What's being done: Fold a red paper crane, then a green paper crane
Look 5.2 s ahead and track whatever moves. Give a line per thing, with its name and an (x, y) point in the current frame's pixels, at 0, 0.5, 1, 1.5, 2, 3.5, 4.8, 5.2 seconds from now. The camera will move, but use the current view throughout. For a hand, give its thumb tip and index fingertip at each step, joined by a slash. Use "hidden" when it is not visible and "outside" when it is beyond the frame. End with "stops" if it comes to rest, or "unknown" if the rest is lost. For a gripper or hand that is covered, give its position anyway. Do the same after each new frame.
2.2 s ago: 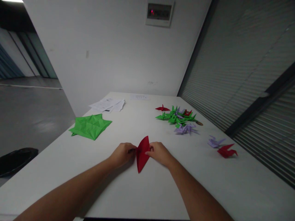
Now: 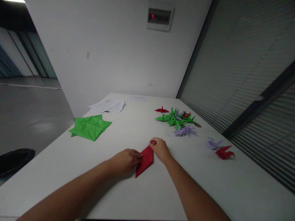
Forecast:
red origami paper: (145, 159) (145, 159) (141, 154) (143, 152) (143, 151) (138, 151) (137, 153) (138, 154)
left hand: (138, 164)/(143, 166) (137, 166)/(146, 165) (135, 161)/(144, 158) (136, 163)/(144, 162) (139, 163)/(141, 168) (139, 148)/(134, 140) (140, 150)/(135, 142) (140, 151)/(136, 142)
right hand: (150, 144)/(149, 144) (151, 144)/(151, 142) (143, 153)/(138, 148) (147, 153)/(143, 144) (149, 149)/(147, 141) (142, 149)/(142, 143) (139, 151)/(141, 146) (139, 151)/(141, 147)

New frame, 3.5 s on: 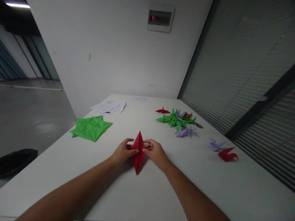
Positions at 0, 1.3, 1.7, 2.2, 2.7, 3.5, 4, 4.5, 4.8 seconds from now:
red origami paper: (139, 152) (138, 154) (138, 155) (138, 157) (139, 159) (136, 151) (137, 155) (139, 153) (140, 155)
left hand: (139, 150)/(135, 141) (140, 151)/(135, 143) (140, 152)/(136, 144) (142, 155)/(138, 145) (141, 157)/(139, 147) (139, 149)/(134, 141) (141, 153)/(137, 144) (139, 151)/(135, 143) (141, 153)/(136, 145)
right hand: (142, 150)/(142, 144) (139, 152)/(142, 147) (139, 152)/(141, 148) (139, 149)/(142, 151) (140, 148)/(143, 152) (138, 155)/(142, 157) (138, 152)/(140, 154) (139, 150)/(141, 151) (138, 152)/(137, 151)

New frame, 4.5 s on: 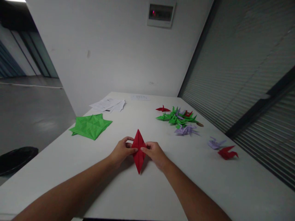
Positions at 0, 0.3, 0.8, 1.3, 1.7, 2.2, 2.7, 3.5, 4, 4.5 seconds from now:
red origami paper: (139, 151) (140, 154) (142, 151) (142, 150) (142, 152) (141, 153) (139, 154) (139, 158) (140, 154) (143, 149)
right hand: (139, 148)/(141, 150) (138, 150)/(137, 149) (140, 147)/(140, 147) (141, 147)/(140, 147) (139, 148)/(139, 148) (138, 149)/(138, 149) (137, 150)/(136, 149) (136, 155)/(136, 154) (137, 151)/(137, 150) (141, 146)/(140, 145)

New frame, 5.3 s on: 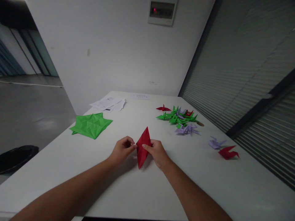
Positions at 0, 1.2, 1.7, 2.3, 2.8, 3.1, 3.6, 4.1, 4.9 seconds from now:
left hand: (138, 147)/(134, 146) (140, 147)/(143, 144) (140, 147)/(138, 143) (138, 146)/(135, 143) (138, 146)/(137, 145) (139, 147)/(137, 146) (140, 149)/(134, 145) (140, 148)/(132, 143) (140, 148)/(132, 143)
right hand: (141, 145)/(141, 144) (144, 143)/(143, 150) (140, 146)/(149, 145) (141, 145)/(142, 147) (143, 146)/(143, 147) (143, 146)/(143, 148) (140, 148)/(142, 151) stops

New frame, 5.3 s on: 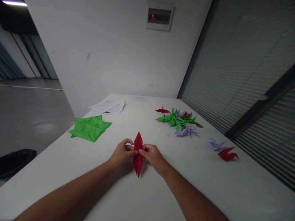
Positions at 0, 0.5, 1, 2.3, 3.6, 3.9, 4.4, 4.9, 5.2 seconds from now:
left hand: (139, 152)/(132, 145) (140, 155)/(133, 146) (140, 154)/(133, 146) (139, 151)/(135, 148) (140, 149)/(136, 150) (140, 149)/(134, 150) (140, 151)/(134, 148) (139, 149)/(136, 149) (140, 152)/(136, 148)
right hand: (138, 150)/(142, 154) (140, 147)/(143, 151) (139, 149)/(143, 152) (140, 149)/(144, 146) (140, 148)/(141, 148) (141, 149)/(145, 147) (141, 149)/(146, 147) (139, 150)/(143, 150) (139, 150)/(143, 150)

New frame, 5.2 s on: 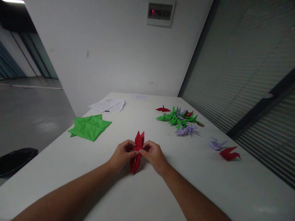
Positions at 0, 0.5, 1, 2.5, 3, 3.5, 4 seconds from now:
left hand: (140, 152)/(136, 148) (140, 151)/(140, 146) (141, 153)/(144, 147) (138, 150)/(142, 146) (139, 150)/(138, 148) (139, 151)/(136, 151) (138, 151)/(135, 152)

